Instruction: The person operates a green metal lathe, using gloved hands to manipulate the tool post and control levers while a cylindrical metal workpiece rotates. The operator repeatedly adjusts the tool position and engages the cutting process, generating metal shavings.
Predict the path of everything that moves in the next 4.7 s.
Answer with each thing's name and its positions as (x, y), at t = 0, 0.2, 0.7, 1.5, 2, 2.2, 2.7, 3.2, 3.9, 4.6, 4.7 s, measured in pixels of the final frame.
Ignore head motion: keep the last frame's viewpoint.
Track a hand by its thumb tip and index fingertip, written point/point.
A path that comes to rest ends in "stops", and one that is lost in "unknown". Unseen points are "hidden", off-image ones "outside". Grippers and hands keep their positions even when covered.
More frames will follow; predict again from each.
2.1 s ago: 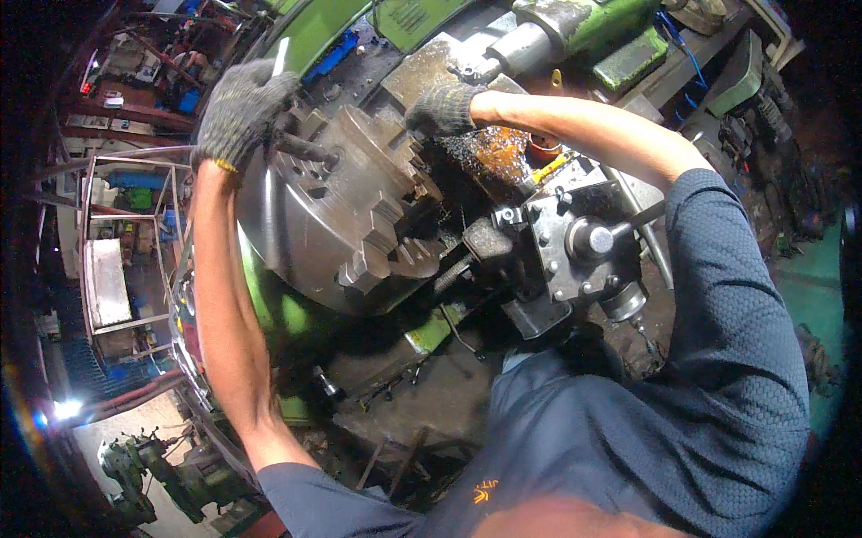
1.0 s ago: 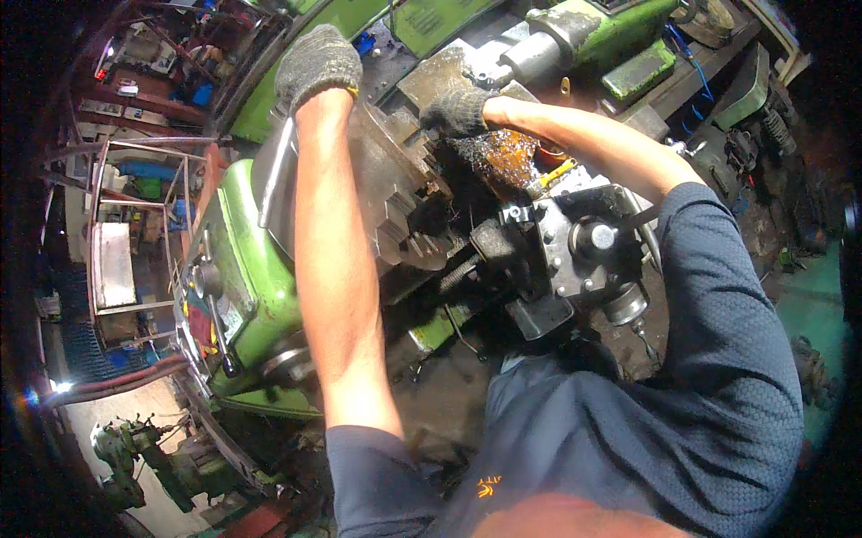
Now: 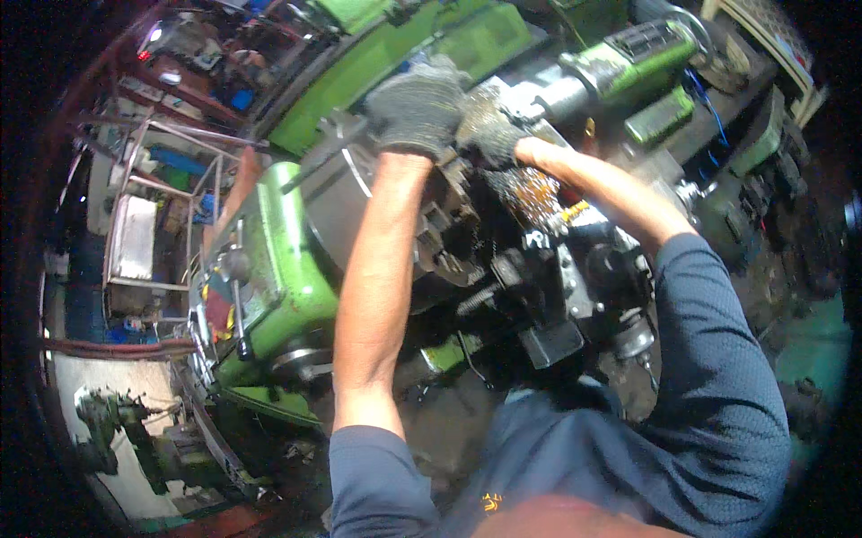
T-handle steel chuck key: (350, 141) (351, 136) (377, 110) (384, 157) (368, 179) (365, 184) (364, 170) (351, 136) (361, 127) (362, 129) (383, 118)
long steel pipe: (657, 270) (657, 270) (657, 270) (663, 155) (579, 143) (573, 145) (560, 108) (563, 88) (574, 133) (583, 182) (570, 194)
large round lathe chuck: (377, 215) (377, 215) (394, 230) (405, 237) (396, 224) stops
small cylindrical metal workpiece: (466, 173) (469, 179) (478, 197) stops
left hand: (450, 77)/(440, 78) (451, 88)/(439, 90) (449, 64)/(426, 63) (384, 153)/(372, 147) (388, 158)/(375, 159) (388, 161)/(379, 161) (396, 144)/(385, 142) (401, 122)/(399, 112) (411, 129)/(413, 115) (416, 135)/(421, 126) (428, 122)/(431, 113)
right hand: (470, 159)/(463, 152) (468, 154)/(455, 144) (738, 196)/(734, 188) (703, 195)/(702, 198) (646, 168)/(648, 159) (640, 169)/(641, 157) (624, 123)/(619, 102) (612, 111)/(621, 95) (631, 194)/(662, 201) (616, 268)/(632, 245) (607, 279)/(617, 250)

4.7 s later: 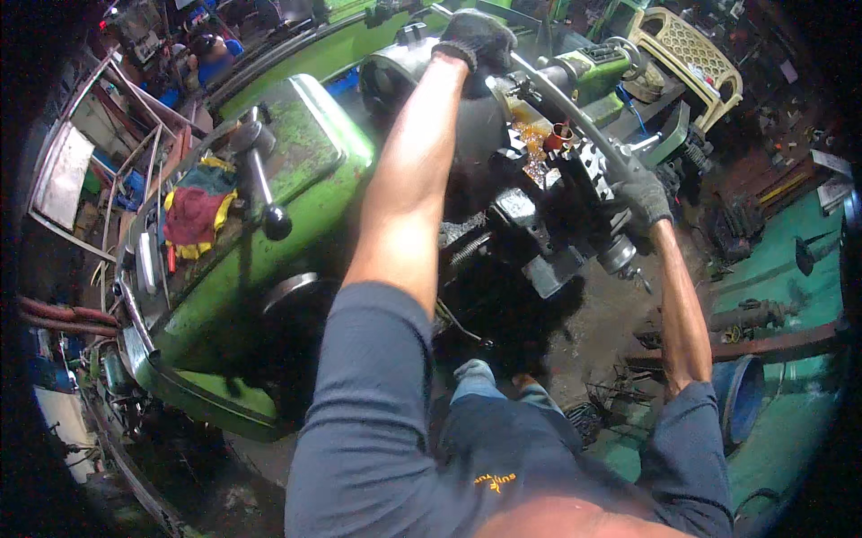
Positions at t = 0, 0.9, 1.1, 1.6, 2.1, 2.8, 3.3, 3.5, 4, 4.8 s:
T-handle steel chuck key: (480, 35) (490, 63) (507, 103) (476, 315) (382, 348) stops
long steel pipe: (582, 121) (673, 234) (669, 228) (640, 203) (628, 189) (631, 200) (625, 200) (632, 201) stops
steel gear lever with black knob: (265, 192) (265, 192) (265, 192) (265, 192) (265, 192) (248, 198) (296, 156) (321, 144) stops
left hand: (497, 54)/(495, 51) (466, 76)/(462, 67) (480, 105)/(475, 101) (475, 321)/(460, 321) (376, 329)/(358, 330) (239, 220)/(229, 205) (375, 162)/(334, 131) (472, 284)/(461, 271) (479, 345)/(471, 344) (474, 342)/(464, 332)
right hand: (614, 177)/(616, 158) (665, 280)/(671, 291) (658, 271)/(663, 284) (637, 239)/(640, 254) (623, 203)/(620, 211) (634, 211)/(633, 220) (624, 201)/(621, 209) (628, 211)/(626, 210) (626, 215)/(624, 210) (618, 209)/(617, 205)

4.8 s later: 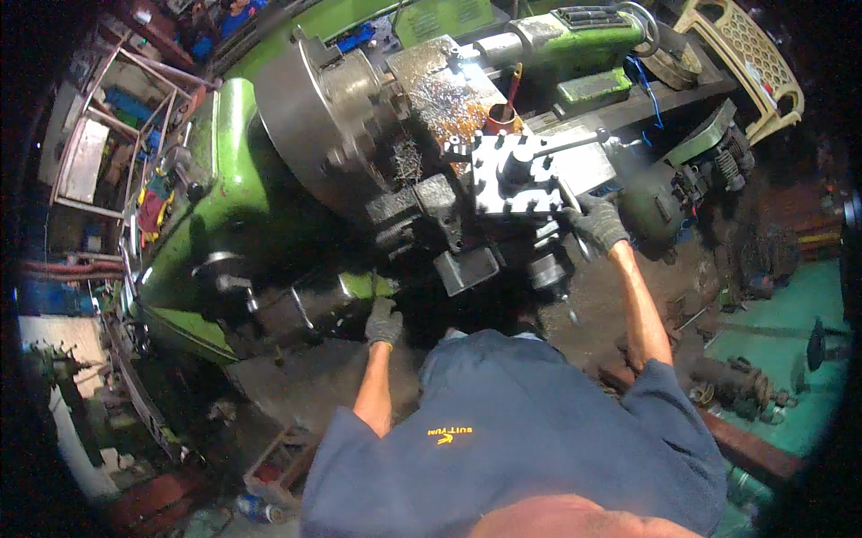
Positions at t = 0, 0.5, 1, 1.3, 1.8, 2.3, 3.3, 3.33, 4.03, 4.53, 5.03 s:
red-handled oil brush: (513, 89) (513, 89) (508, 87) (512, 87) (526, 75) (518, 89) (465, 53) (460, 54) (430, 65) (424, 68) (453, 59)
left hand: (398, 313)/(392, 301) (425, 361)/(414, 358) (492, 422)/(488, 421) (475, 403)/(472, 402) (464, 386)/(459, 386) (501, 425)/(494, 423) (460, 390)/(459, 389) (458, 389)/(456, 388) (448, 393)/(443, 386) (436, 377)/(435, 373) (395, 326)/(388, 327)
right hand: (565, 213)/(574, 206) (581, 133)/(582, 133) (506, 83)/(509, 79) (504, 83)/(507, 85) (524, 61)/(522, 64) (528, 68)/(528, 71) (471, 41)/(472, 39) (470, 41)/(470, 39) (442, 59)/(439, 57) (441, 61)/(437, 58) (464, 55)/(460, 54)

